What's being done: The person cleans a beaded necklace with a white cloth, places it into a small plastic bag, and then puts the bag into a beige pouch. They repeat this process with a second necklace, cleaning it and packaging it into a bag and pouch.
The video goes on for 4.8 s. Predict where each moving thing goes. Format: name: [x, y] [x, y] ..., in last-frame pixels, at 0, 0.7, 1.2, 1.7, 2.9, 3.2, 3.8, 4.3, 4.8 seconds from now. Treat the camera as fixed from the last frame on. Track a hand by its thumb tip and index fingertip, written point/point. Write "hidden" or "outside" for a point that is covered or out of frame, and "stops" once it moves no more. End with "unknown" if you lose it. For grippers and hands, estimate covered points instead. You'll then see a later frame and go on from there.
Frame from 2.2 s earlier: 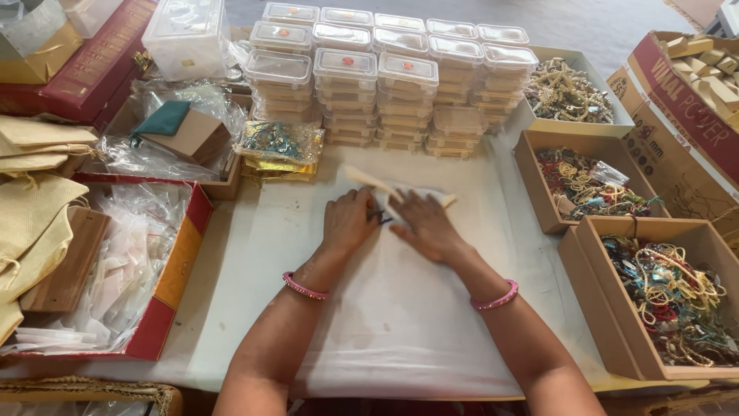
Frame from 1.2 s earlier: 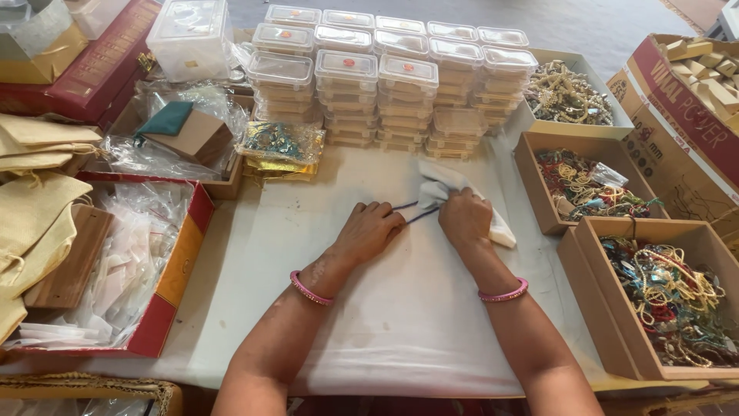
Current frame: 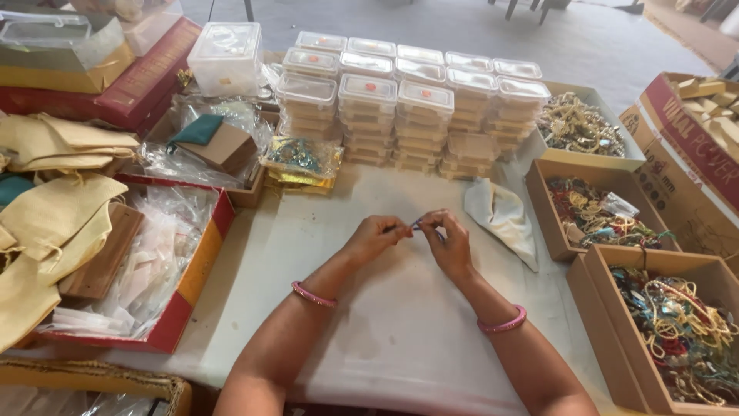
blue beaded necklace: [416, 225] [412, 233] [403, 223] [407, 214] [412, 222] [406, 229] [403, 226] [400, 238] [404, 235]
left hand: [406, 223]/[408, 229] [404, 214]/[406, 229] [404, 225]/[401, 216] [401, 224]/[410, 207] [414, 230]/[415, 228] [403, 228]/[410, 231] [402, 219]/[402, 217] [371, 236]/[363, 233] [100, 306]/[103, 282]
right hand: [421, 223]/[426, 220] [419, 223]/[421, 220] [418, 231]/[419, 228] [410, 240]/[412, 236] [424, 220]/[424, 216] [417, 227]/[412, 221] [409, 227]/[409, 219] [408, 235]/[411, 229] [412, 238]/[414, 233]

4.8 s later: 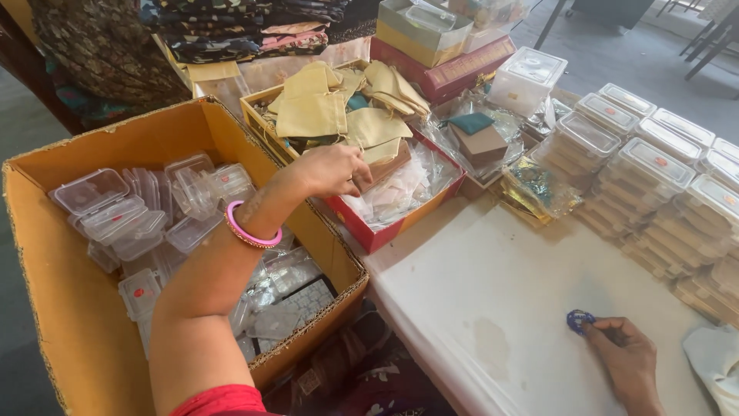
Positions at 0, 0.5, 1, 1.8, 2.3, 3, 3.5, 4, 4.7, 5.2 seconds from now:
blue beaded necklace: [580, 320] [576, 322] [581, 320] [596, 339] [593, 331] hidden hidden [584, 328] [613, 306] [599, 315]
small clear plastic bag: hidden [417, 167] [594, 291] [600, 328] [588, 333] [586, 331] [584, 329] [584, 322] [576, 306] [588, 317]
left hand: [357, 197]/[366, 185] [415, 182]/[413, 173] [595, 292]/[614, 267] [595, 365]/[647, 314] [586, 352]/[614, 317] [582, 324]/[612, 301] [586, 337]/[614, 301] [587, 340]/[616, 297] [572, 319]/[594, 292] [589, 326]/[622, 295]
right hand: [588, 329]/[594, 326] [584, 328]/[588, 325] [591, 327]/[586, 320] [609, 324]/[604, 325] [599, 331]/[592, 326] [598, 327]/[597, 320] [594, 323]/[591, 319] [592, 320]/[586, 318] [616, 310]/[618, 309] [593, 314]/[591, 318]

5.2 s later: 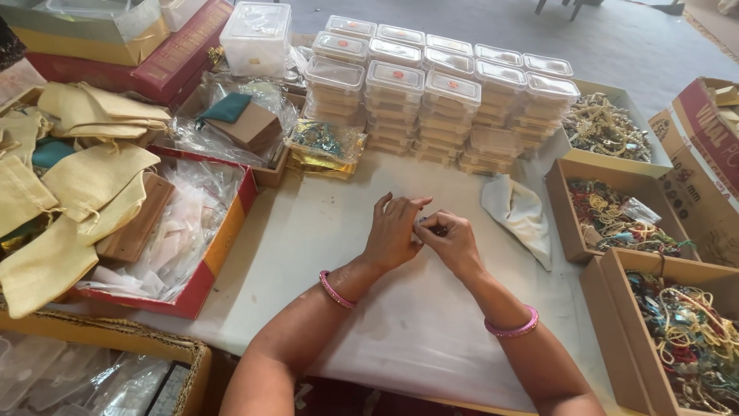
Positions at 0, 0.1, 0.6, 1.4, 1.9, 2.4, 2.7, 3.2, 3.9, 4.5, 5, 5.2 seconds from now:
blue beaded necklace: [423, 224] [421, 221] [424, 223] [438, 216] [439, 212] [441, 207] [420, 214] [417, 222] [417, 222] [421, 223] [404, 210] [406, 210]
small clear plastic bag: [417, 231] [417, 228] [418, 227] [422, 218] [418, 223] [415, 228] [415, 229] [416, 230] [417, 227] [420, 225] [404, 210] [406, 210]
left hand: [421, 236]/[427, 201] [422, 236]/[425, 206] [421, 241]/[427, 200] [416, 222]/[422, 211] [441, 252]/[439, 204] [427, 236]/[423, 210] [430, 234]/[421, 209] [426, 232]/[427, 199] [428, 231]/[429, 200] [438, 241]/[427, 201] [435, 225]/[418, 185] [436, 223]/[415, 188]
right hand: [418, 227]/[420, 230] [418, 229]/[418, 230] [422, 230]/[422, 228] [432, 222]/[433, 218] [426, 226]/[427, 227] [439, 214]/[438, 212] [426, 223]/[425, 214] [423, 228]/[419, 216] [423, 228]/[431, 212] [432, 217]/[433, 211] [441, 219]/[448, 203] [430, 230]/[444, 206]

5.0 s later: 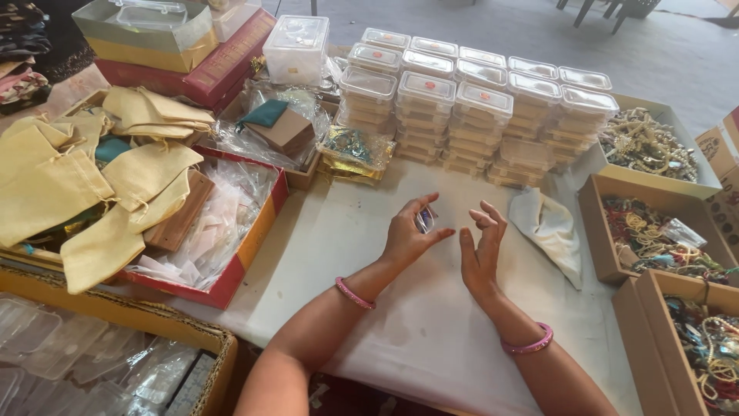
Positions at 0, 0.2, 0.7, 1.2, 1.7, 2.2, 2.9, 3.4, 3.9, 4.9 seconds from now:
blue beaded necklace: [425, 220] [427, 220] [438, 231] [445, 234] [451, 242] [446, 248] [468, 236] [431, 258] [432, 268] [434, 262]
small clear plastic bag: [425, 220] [427, 220] [446, 232] [450, 226] [456, 234] [451, 241] [476, 235] [437, 261] [439, 271] [438, 265]
beige drawstring pouch: [51, 196] [51, 196] [51, 196] [51, 196] [69, 202] [112, 135] [421, 235] [423, 221] [420, 221] [420, 214]
left hand: [455, 236]/[439, 195] [457, 233]/[437, 199] [447, 235]/[447, 223] [320, 172]/[308, 156] [105, 232]/[75, 201] [124, 137]/[112, 149] [430, 270]/[424, 252] [432, 236]/[427, 234] [432, 250]/[435, 240] [422, 250]/[439, 233]
right hand: [462, 230]/[470, 214] [451, 241]/[465, 217] [467, 223]/[473, 210] [461, 230]/[465, 222] [470, 236]/[473, 232] [462, 242]/[463, 236] [486, 237]/[497, 225] [444, 261]/[449, 255] [448, 261]/[450, 253] [429, 275]/[435, 250]

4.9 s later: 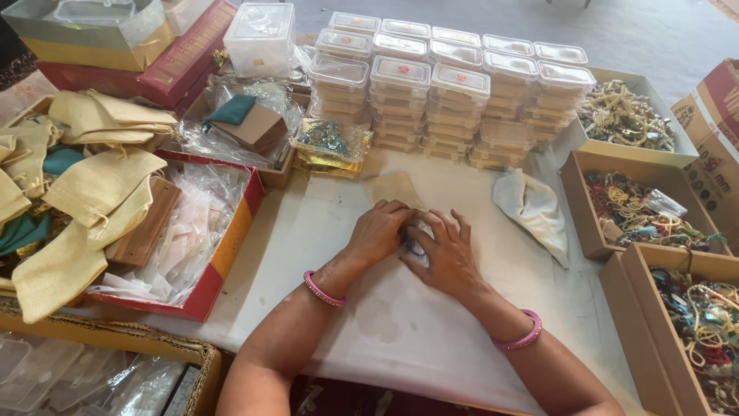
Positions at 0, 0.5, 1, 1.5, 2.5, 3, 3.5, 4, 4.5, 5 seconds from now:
blue beaded necklace: [410, 240] [415, 215] hidden hidden hidden hidden hidden hidden hidden hidden
small clear plastic bag: [413, 243] [419, 214] hidden hidden hidden hidden hidden hidden hidden hidden
beige drawstring pouch: [394, 194] [401, 201] [397, 195] [405, 211] [393, 172] [384, 180] [396, 213] [401, 216] [410, 221] [408, 223]
left hand: [399, 230]/[414, 211] [405, 228]/[413, 212] [402, 227]/[418, 212] [395, 224]/[413, 207] [384, 189]/[360, 156] [392, 193]/[395, 179] [377, 197]/[372, 183] [385, 191]/[384, 183] [391, 197]/[397, 192] [388, 194]/[379, 189]
right hand: [406, 253]/[410, 228] [424, 232]/[422, 216] [406, 256]/[403, 233] [400, 248]/[400, 233] [418, 148]/[417, 148] [420, 166]/[425, 148] [412, 193]/[419, 183] [422, 196]/[422, 183] [440, 199]/[440, 189] [430, 201]/[431, 194]

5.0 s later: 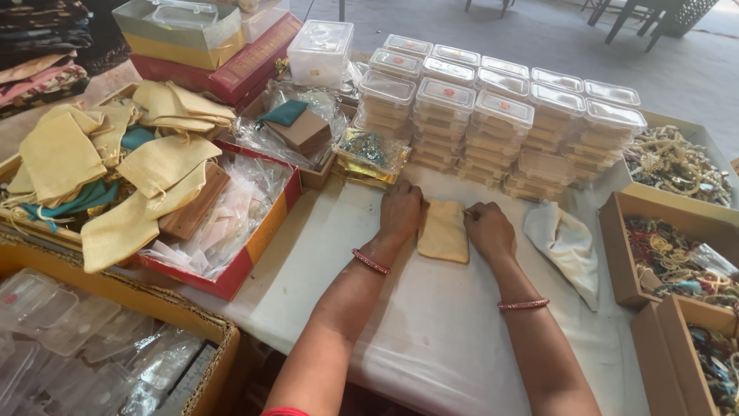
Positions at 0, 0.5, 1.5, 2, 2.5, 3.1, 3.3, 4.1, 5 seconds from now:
beige drawstring pouch: [443, 231] [443, 239] [452, 238] [450, 235] [449, 239] [451, 235] [451, 235] [448, 245] [455, 252]
left hand: [427, 203]/[419, 197] [430, 208]/[432, 202] [445, 209]/[457, 181] [442, 212]/[455, 201] [439, 213]/[453, 207] [442, 215]/[434, 200] [443, 215]/[437, 207] [433, 229]/[433, 223] [433, 267]/[437, 256]
right hand: [467, 216]/[468, 210] [457, 224]/[453, 219] [462, 221]/[460, 205] [470, 215]/[478, 215] [461, 220]/[457, 214] [473, 214]/[484, 206] [467, 218]/[468, 215] [473, 238]/[473, 231] [472, 271]/[469, 261]

